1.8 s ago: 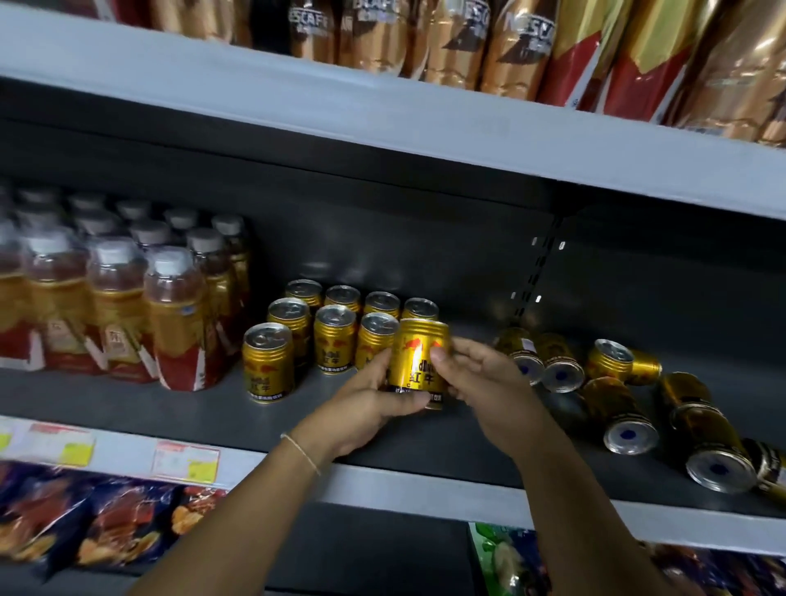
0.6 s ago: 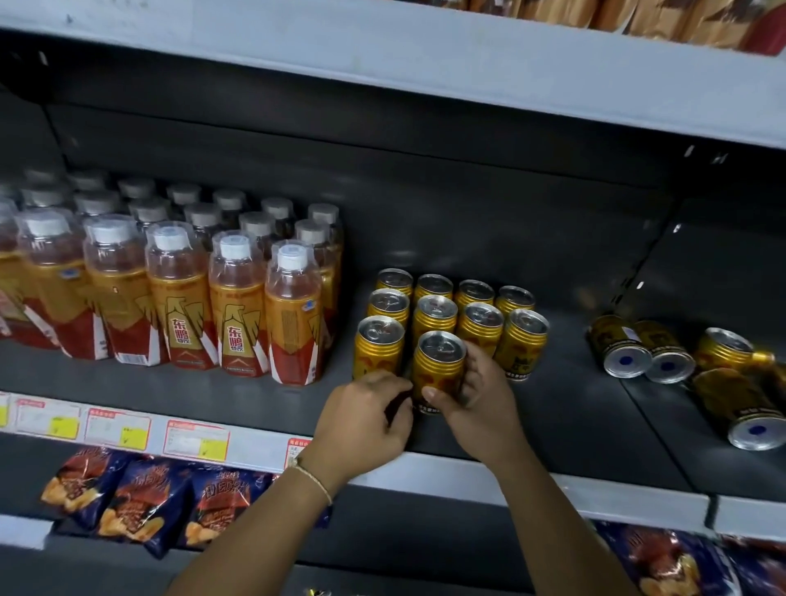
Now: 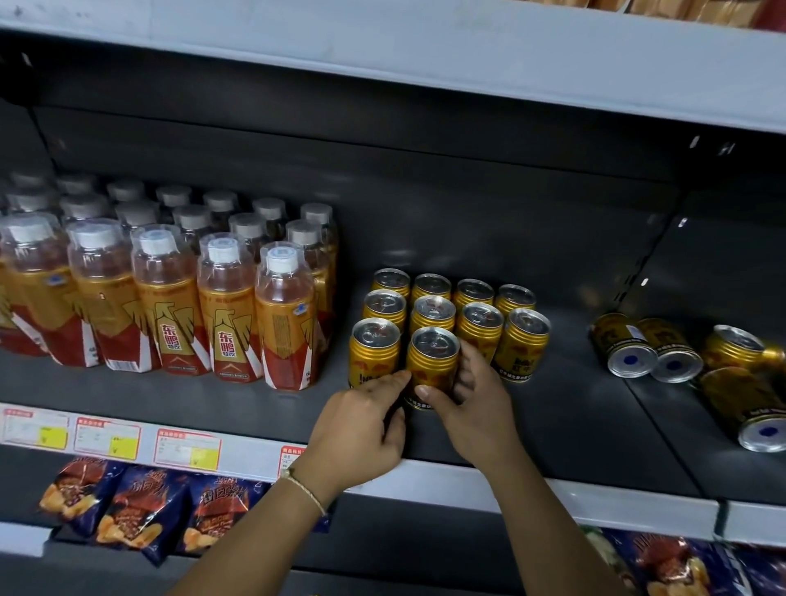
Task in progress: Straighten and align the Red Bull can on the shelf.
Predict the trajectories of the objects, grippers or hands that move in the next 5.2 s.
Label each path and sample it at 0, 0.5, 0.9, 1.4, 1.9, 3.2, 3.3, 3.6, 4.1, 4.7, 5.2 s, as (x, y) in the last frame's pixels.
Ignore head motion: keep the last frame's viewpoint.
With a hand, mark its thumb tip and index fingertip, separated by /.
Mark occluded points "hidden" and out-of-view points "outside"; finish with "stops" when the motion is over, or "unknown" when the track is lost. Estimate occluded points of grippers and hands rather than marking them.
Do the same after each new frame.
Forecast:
gold Red Bull can: (747, 409) (747, 409) (747, 409) (747, 409) (747, 409) (643, 356) (629, 358) (599, 365) (563, 343) (557, 327) (556, 321)
left hand: (403, 414)/(412, 370) (404, 413)/(410, 368) (403, 410)/(410, 372) (500, 393)/(509, 372) (647, 383)/(651, 350) (672, 336)/(652, 339) (654, 345)/(634, 338) (602, 347)/(580, 331) (560, 373)/(563, 353) (557, 379)/(562, 355) (556, 379)/(560, 355)
right hand: (417, 389)/(446, 336) (416, 388)/(444, 338) (416, 388)/(443, 340) (518, 364)/(530, 339) (692, 373)/(695, 374) (648, 398)/(667, 357) (631, 398)/(640, 356) (584, 402)/(593, 368) (548, 370)/(573, 345) (538, 351)/(563, 338) (538, 347)/(564, 336)

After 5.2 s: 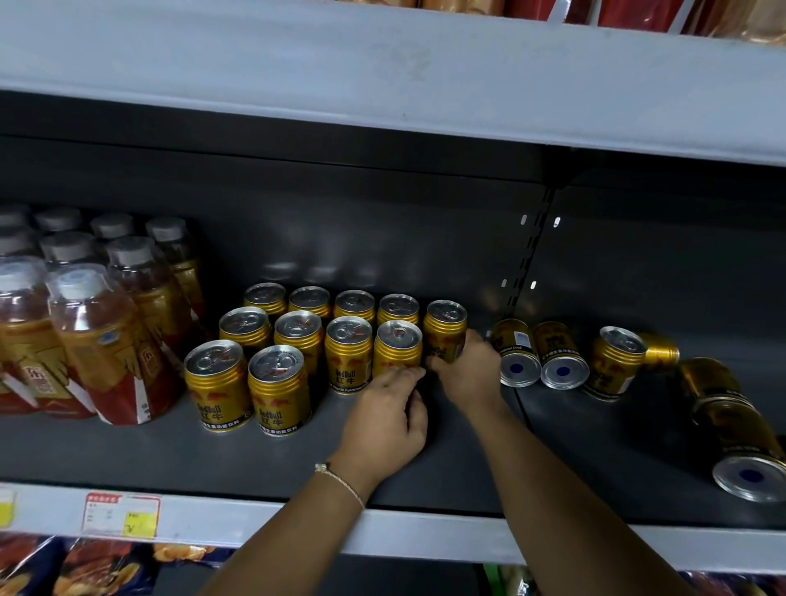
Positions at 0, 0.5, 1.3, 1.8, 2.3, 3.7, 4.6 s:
gold Red Bull can: (516, 351) (516, 351) (516, 351) (516, 351) (508, 353) (490, 381) (464, 391)
left hand: (417, 397)/(425, 370) (419, 401)/(429, 372) (422, 414)/(433, 389) (424, 411)/(430, 374) (425, 413)/(432, 377) (476, 353)/(480, 354) (400, 414)/(413, 391)
right hand: (427, 359)/(456, 345) (435, 355)/(458, 346) (449, 324)/(465, 305) (443, 328)/(450, 307) (489, 311)/(499, 302) (540, 406)/(516, 375) (441, 427)/(464, 385)

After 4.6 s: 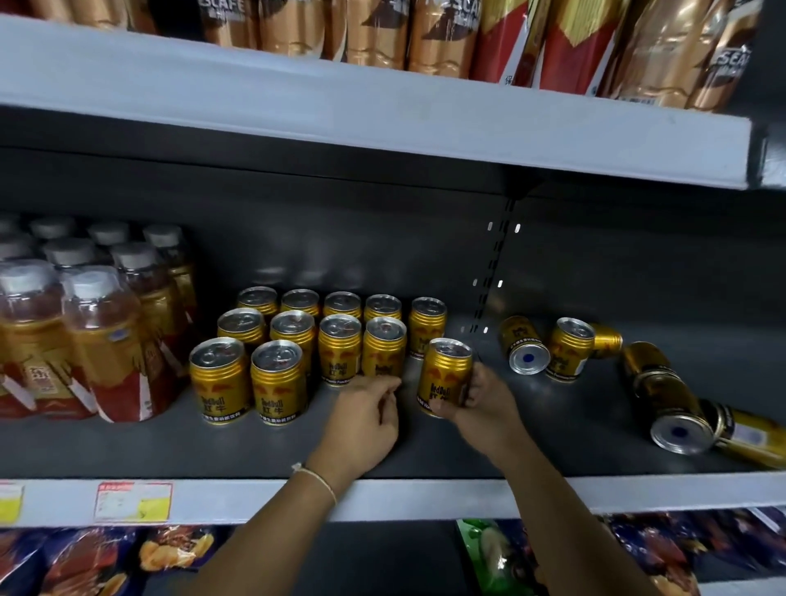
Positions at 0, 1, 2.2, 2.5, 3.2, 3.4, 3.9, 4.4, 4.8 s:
gold Red Bull can: (445, 377) (430, 356) (429, 353) (429, 353) (415, 348) stops
gold Red Bull can: (747, 434) (747, 434) (747, 434) (747, 434) (747, 434) (747, 434) (747, 434) (751, 431) outside
left hand: (390, 397)/(401, 377) (402, 410)/(400, 352) (393, 407)/(399, 358) (393, 407)/(399, 360) (415, 405)/(424, 368) (504, 397)/(511, 366) (709, 417)/(718, 397) (762, 432)/(768, 409) (770, 375)/(729, 358)
right hand: (426, 408)/(445, 370) (415, 388)/(431, 354) (423, 381)/(442, 344) (417, 378)/(444, 343) (457, 371)/(489, 339) (537, 369)/(549, 348) (734, 418)/(740, 390) (734, 453)/(747, 416) (750, 421)/(777, 371)

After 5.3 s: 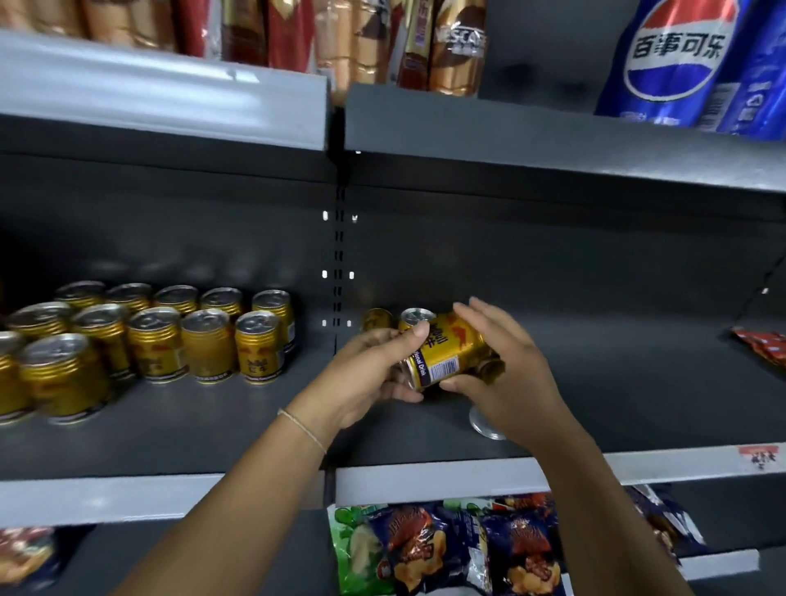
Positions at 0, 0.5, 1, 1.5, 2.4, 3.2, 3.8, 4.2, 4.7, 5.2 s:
gold Red Bull can: (442, 350) (313, 324) (195, 352) (139, 377) (135, 378) (130, 374) stops
gold Red Bull can: (486, 415) (486, 415) (486, 415) (486, 415) (486, 415) (486, 415) (486, 415) (486, 415) (493, 397) (487, 399)
left hand: (428, 332)/(428, 348) (314, 373)/(295, 336) (192, 417)/(191, 346) (81, 425)/(101, 390) (67, 428)/(91, 399) (55, 429)/(82, 410) (133, 395)/(155, 380) (327, 380)/(344, 347) (457, 377)/(465, 365) (452, 355)/(459, 384)
right hand: (444, 383)/(453, 303) (327, 333)/(314, 333) (191, 368)/(208, 345) (126, 401)/(145, 359) (119, 407)/(152, 356) (133, 366)/(168, 341) (216, 351)/(207, 339) (380, 354)/(379, 342) (490, 375)/(507, 382) (485, 383)/(493, 383)

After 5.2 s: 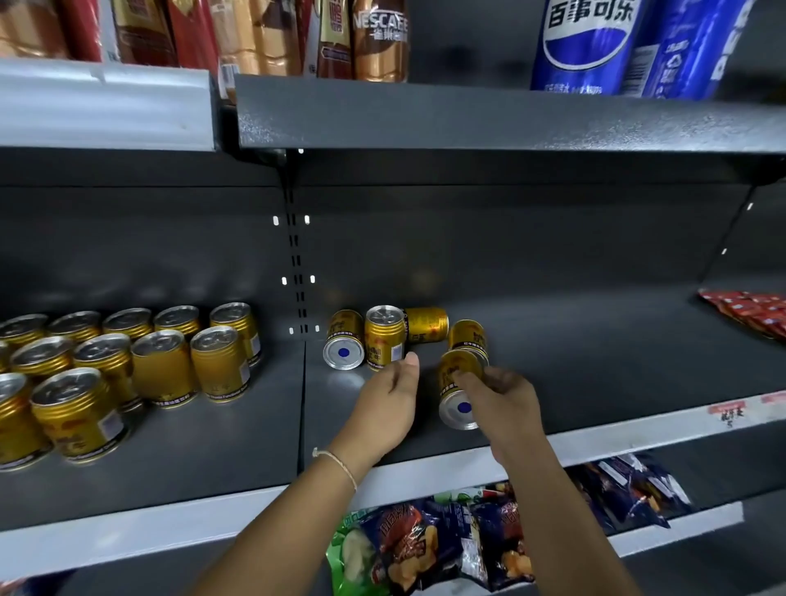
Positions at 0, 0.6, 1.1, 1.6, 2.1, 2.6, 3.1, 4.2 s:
gold Red Bull can: (461, 390) (324, 361) (219, 384) (175, 403) (167, 407) (165, 402) (161, 402) (146, 402)
left hand: (415, 350)/(425, 379) (307, 322)/(321, 333) (172, 361)/(193, 333) (84, 441)/(103, 422) (77, 462)/(103, 444) (91, 465)/(111, 436) (87, 462)/(110, 427) (77, 457)/(103, 434)
right hand: (454, 374)/(463, 374) (314, 378)/(330, 334) (188, 429)/(205, 376) (129, 450)/(156, 397) (124, 451)/(156, 397) (127, 447)/(165, 390) (131, 450)/(162, 388) (161, 436)/(183, 376)

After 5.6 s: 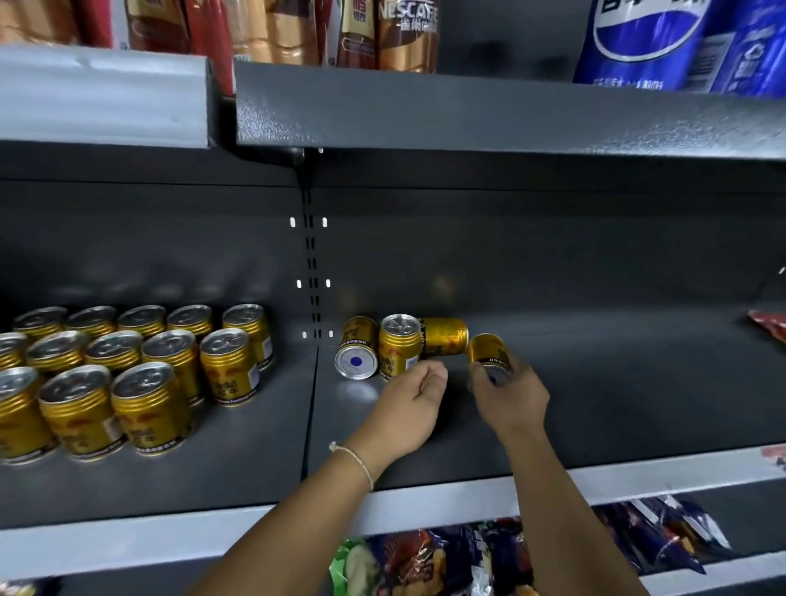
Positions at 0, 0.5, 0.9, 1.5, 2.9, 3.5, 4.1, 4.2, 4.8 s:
gold Red Bull can: (490, 358) (417, 339) (275, 351) (202, 395) (212, 399) stops
left hand: (443, 367)/(453, 370) (405, 323)/(411, 338) (289, 337)/(300, 334) (193, 373)/(219, 363) (158, 460)/(177, 426) (159, 459)/(178, 423) (150, 466)/(173, 445) (172, 464)/(195, 445) (357, 382)/(367, 349)
right hand: (475, 365)/(493, 365) (400, 379)/(449, 335) (273, 401)/(302, 344) (202, 452)/(223, 388) (201, 444)/(232, 390) (199, 444)/(228, 392) (223, 436)/(264, 372) (239, 427)/(274, 371) (396, 380)/(399, 357)

